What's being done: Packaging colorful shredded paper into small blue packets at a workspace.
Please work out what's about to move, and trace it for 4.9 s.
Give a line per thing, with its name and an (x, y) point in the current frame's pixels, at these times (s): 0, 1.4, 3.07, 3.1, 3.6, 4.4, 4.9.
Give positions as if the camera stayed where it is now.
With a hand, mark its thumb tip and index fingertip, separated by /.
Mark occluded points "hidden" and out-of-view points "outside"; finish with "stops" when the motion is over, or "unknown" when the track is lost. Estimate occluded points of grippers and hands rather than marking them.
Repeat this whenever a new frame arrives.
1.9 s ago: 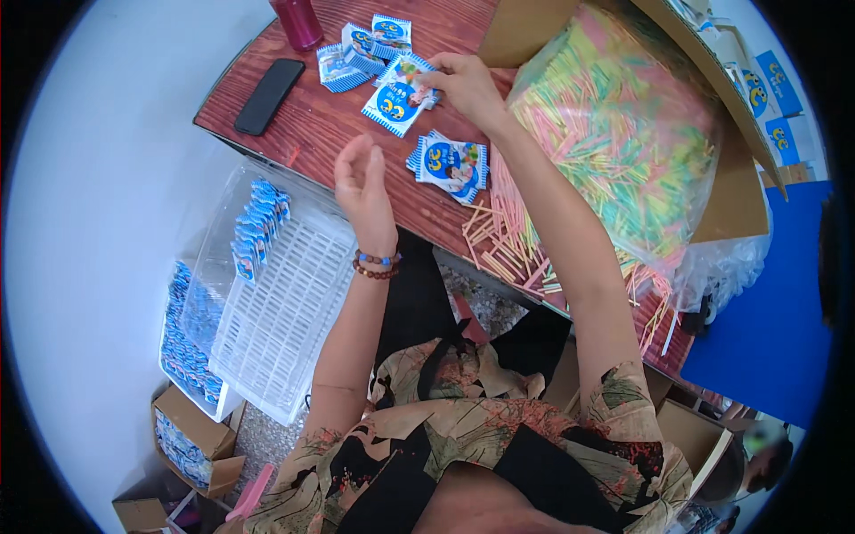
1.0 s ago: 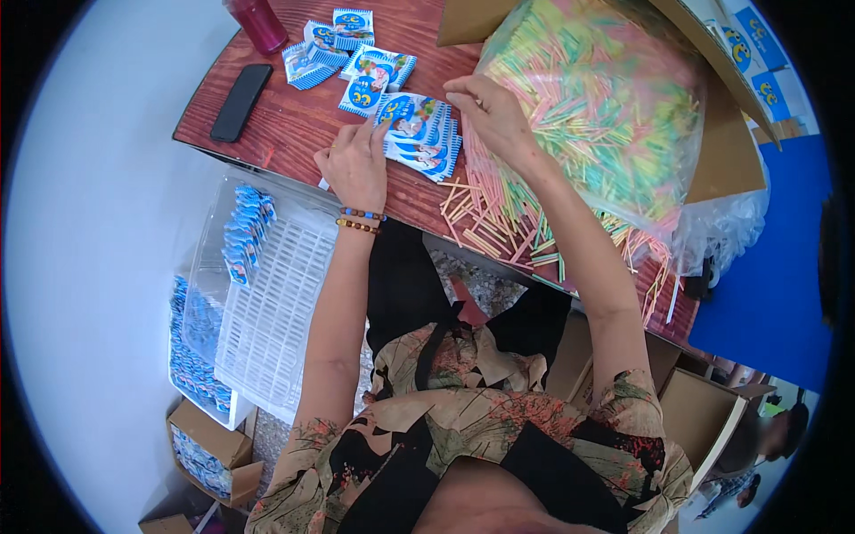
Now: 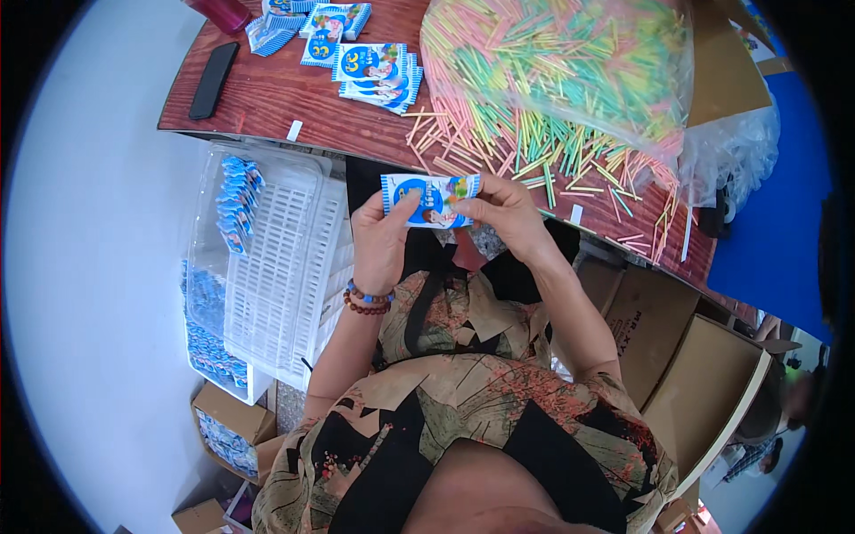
small blue and white packet: (430, 200) (444, 204) (451, 207) (453, 208) (449, 207) (457, 208) (462, 210)
left hand: (409, 193)/(416, 187) (408, 192)/(430, 196) (419, 198)/(437, 204) (420, 198)/(438, 204) (422, 196)/(438, 199) stops
right hand: (456, 204)/(449, 199) (471, 219)/(463, 199) (539, 128)/(549, 124) (541, 127)/(548, 123) (568, 140)/(566, 137) (582, 146)/(581, 141) (583, 152)/(585, 145)

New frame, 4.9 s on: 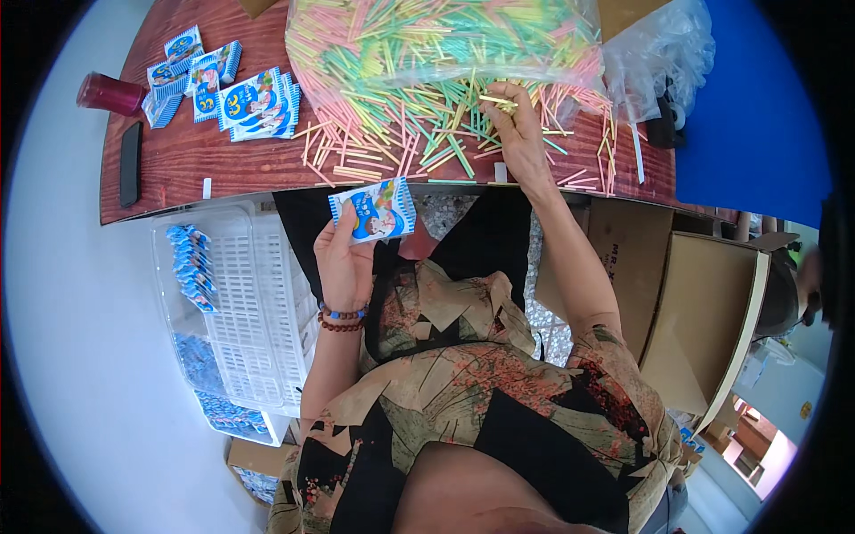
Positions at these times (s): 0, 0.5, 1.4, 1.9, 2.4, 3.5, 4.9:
small blue and white packet: (373, 211) (378, 198) (411, 132) (420, 135) (421, 115) (383, 121) (387, 121)
bunch of mostly yellow paper sticks: (500, 103) (517, 96) (484, 107) (485, 114) (460, 84) hidden hidden
left hand: (343, 209)/(359, 207) (344, 192)/(369, 190) (379, 127)/(401, 130) (390, 134)/(414, 131) (390, 115)/(413, 112) (351, 128)/(372, 122) (359, 124)/(382, 110)
right hand: (490, 105)/(491, 97) (502, 97)/(500, 89) (505, 94)/(507, 88) (499, 102)/(498, 102) (469, 79)/(459, 72) (506, 140)/(500, 128) (432, 81)/(413, 79)

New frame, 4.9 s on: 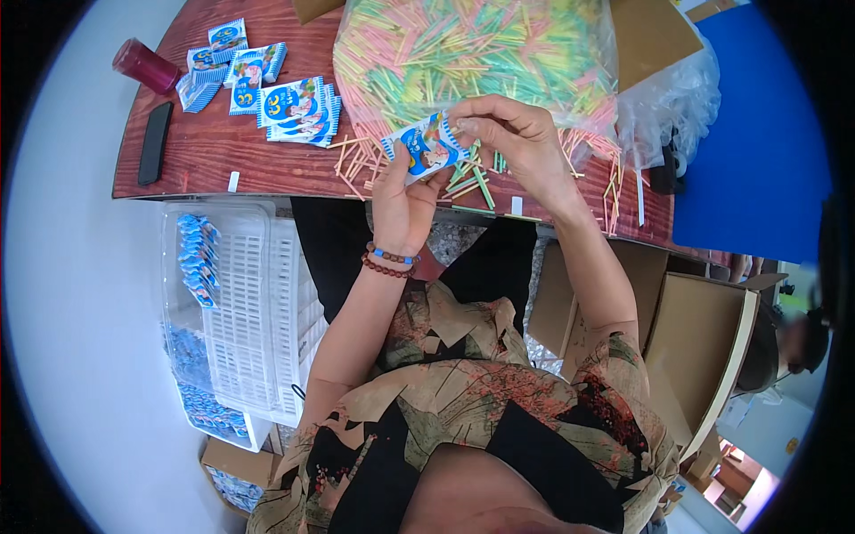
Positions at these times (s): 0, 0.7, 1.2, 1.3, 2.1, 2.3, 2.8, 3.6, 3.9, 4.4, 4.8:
small blue and white packet: (425, 147) (390, 124) (307, 133) (292, 131) (245, 93) stops
small blue and white packet: (290, 101) (290, 101) (290, 101) (290, 101) (290, 101) (291, 94) (293, 103) (281, 94) (329, 149) (396, 232) (402, 227)
left hand: (396, 146)/(417, 135) (356, 137)/(374, 112) (306, 143)/(299, 123) (285, 141)/(278, 122) (285, 107)/(269, 115) (273, 106)/(265, 118) (272, 105)/(264, 101) (268, 105)/(271, 98) (303, 153)/(310, 140) (378, 228)/(382, 219) (379, 223)/(386, 216)
right hand: (474, 117)/(456, 112) (413, 122)/(408, 114) (322, 113)/(328, 114) (304, 112)/(312, 112) (281, 59)/(290, 52) (301, 61)/(307, 54) (316, 81)/(317, 73) (309, 72)/(307, 74) (355, 149)/(349, 142) (419, 230)/(413, 221) (424, 225)/(421, 221)

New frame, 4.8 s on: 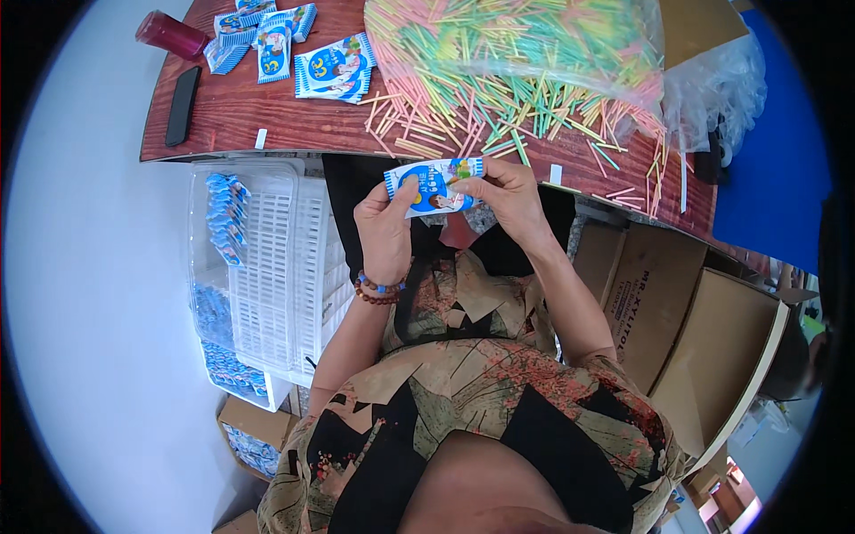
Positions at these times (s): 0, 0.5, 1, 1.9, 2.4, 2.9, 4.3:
small blue and white packet: (434, 187) (438, 189) (445, 189) (434, 182) (412, 177) (409, 175) (438, 165)
left hand: (410, 181)/(418, 174) (404, 180)/(423, 179) (409, 176)/(430, 178) (401, 178)/(419, 182) (382, 177)/(402, 179) (381, 178)/(401, 179) (402, 164)/(423, 170)
right hand: (457, 185)/(454, 182) (460, 187)/(466, 194) (460, 216)/(451, 193) (478, 112)/(479, 101) (414, 87)/(432, 77) (446, 77)/(447, 71) (558, 77)/(553, 75)

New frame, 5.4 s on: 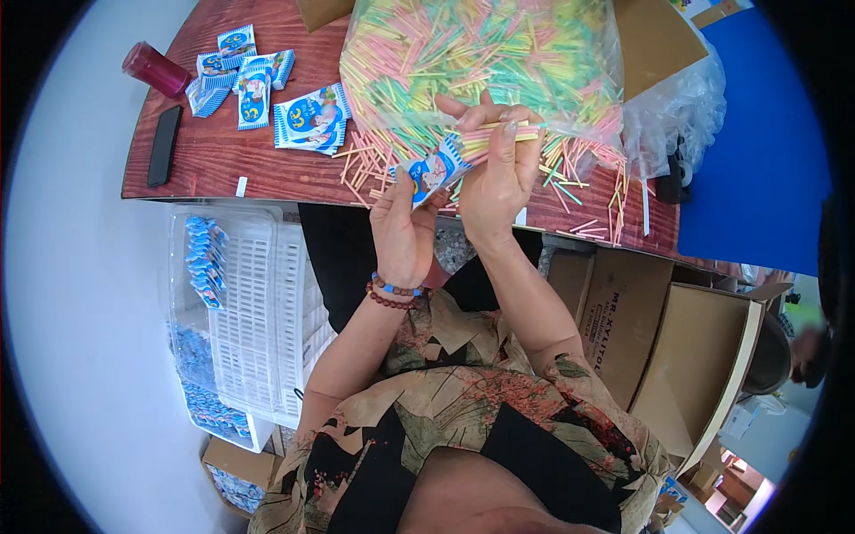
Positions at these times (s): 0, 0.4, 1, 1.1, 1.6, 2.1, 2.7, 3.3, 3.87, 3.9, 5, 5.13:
small blue and white packet: (430, 170) (425, 161) (393, 138) (374, 144) (256, 131) (247, 108) stops
small blue and white packet: (311, 115) (311, 115) (311, 115) (311, 115) (311, 115) (311, 115) (311, 115) (323, 154) (397, 242) (397, 243) (376, 232) (382, 234)
bunch of pink and yellow paper sticks: (494, 138) (474, 132) hidden hidden hidden hidden hidden hidden hidden hidden hidden hidden
left hand: (398, 173)/(422, 167) (396, 166)/(419, 155) (367, 152)/(384, 127) (363, 153)/(371, 127) (250, 155)/(247, 141) (269, 139)/(246, 125) (293, 117)/(281, 127) (292, 160)/(308, 156) (382, 240)/(388, 231) (381, 239)/(387, 230) (343, 228)/(364, 227) (348, 230)/(369, 229)
right hand: (505, 121)/(495, 118) (479, 128)/(462, 113) (403, 137)/(403, 115) (388, 135)/(385, 115) (272, 112)/(279, 114) (275, 78)/(289, 71) (333, 72)/(336, 66) (358, 132)/(360, 134) (425, 233)/(425, 233) (425, 235)/(424, 234) (412, 248)/(416, 215) (404, 259)/(405, 235)

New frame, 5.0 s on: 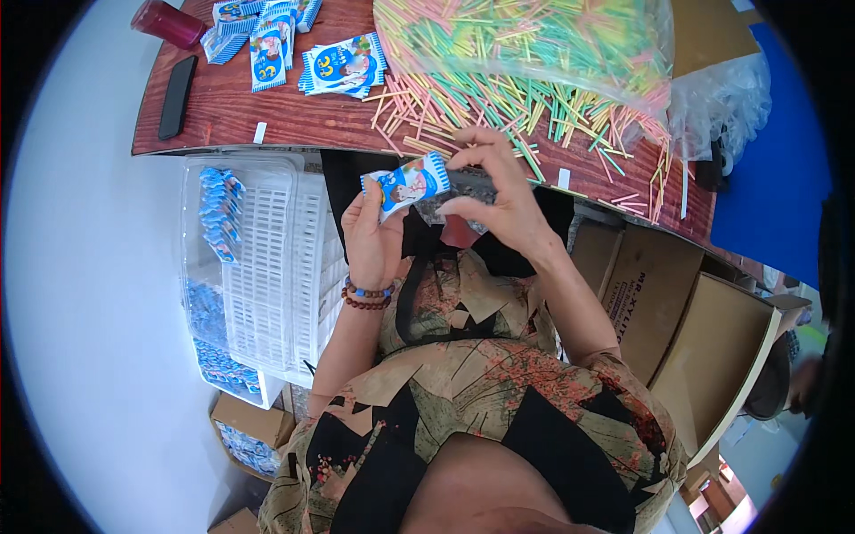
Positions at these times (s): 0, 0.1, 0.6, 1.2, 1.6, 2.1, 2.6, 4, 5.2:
small blue and white packet: (406, 184) (414, 187) (424, 183) (422, 183) (422, 183) (429, 184) stops
bunch of green and yellow paper sticks: hidden hidden hidden hidden hidden (566, 74) (570, 96) hidden (568, 83)
left hand: (370, 179)/(393, 178) (376, 181)/(399, 180) (384, 181)/(410, 186) (388, 180)/(412, 184) (389, 181)/(410, 184) (395, 182)/(415, 183) stops
right hand: (447, 203)/(453, 167) (437, 215)/(439, 188) (482, 114)/(494, 90) (495, 86)/(501, 75) (520, 95)/(517, 85) (557, 81)/(552, 78) (550, 88)/(549, 81) (523, 123)/(517, 90) (557, 92)/(551, 78)

